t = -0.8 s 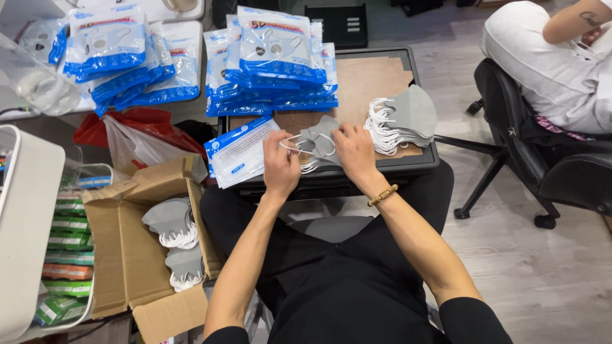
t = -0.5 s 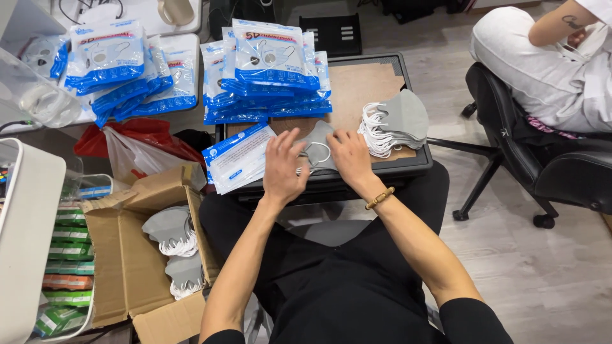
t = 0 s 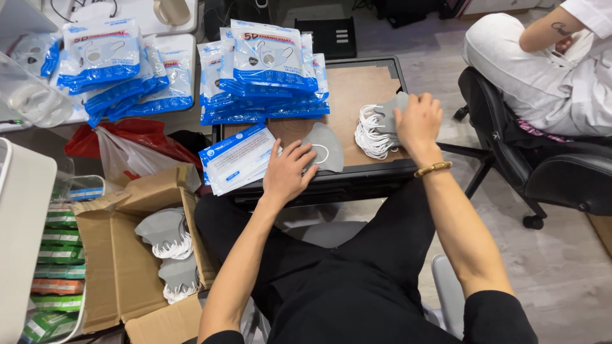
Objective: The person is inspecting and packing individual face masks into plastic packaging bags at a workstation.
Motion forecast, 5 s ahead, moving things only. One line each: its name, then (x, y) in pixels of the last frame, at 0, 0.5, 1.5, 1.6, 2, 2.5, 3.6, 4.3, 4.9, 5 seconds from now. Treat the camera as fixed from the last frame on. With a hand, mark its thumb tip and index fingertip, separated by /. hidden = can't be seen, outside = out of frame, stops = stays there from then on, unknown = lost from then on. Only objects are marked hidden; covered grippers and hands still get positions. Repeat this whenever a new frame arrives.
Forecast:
grey face mask with white ear loops: (394, 113) (395, 118) (398, 115) (397, 111) (368, 113) (320, 143) (315, 146) (324, 149) stops
left hand: (319, 166)/(315, 154) (318, 168)/(315, 154) (317, 168)/(314, 153) (317, 168)/(314, 153) (317, 168)/(314, 153) (314, 171)/(310, 159) (298, 162)/(288, 157) (320, 167)/(314, 155) stops
right hand: (397, 111)/(409, 104) (397, 120)/(417, 107) (411, 106)/(415, 107) (414, 103)/(412, 103) (382, 113)/(377, 104) (330, 142)/(329, 134) (322, 157)/(325, 147) (406, 107)/(419, 98) (411, 116)/(424, 109) (412, 113)/(422, 108)

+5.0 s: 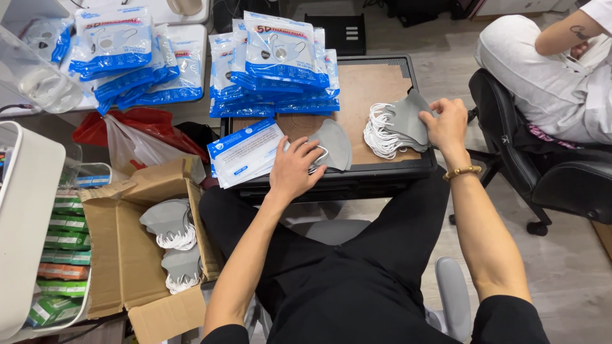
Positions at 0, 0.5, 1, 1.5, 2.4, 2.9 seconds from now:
grey face mask with white ear loops: (410, 116) (362, 98) (328, 142) (327, 143) (327, 144) (333, 146)
right hand: (422, 114)/(433, 109) (396, 96)/(382, 96) (337, 147)/(336, 138) (336, 145)/(332, 138) (339, 150)/(336, 144) (417, 116)/(431, 109)

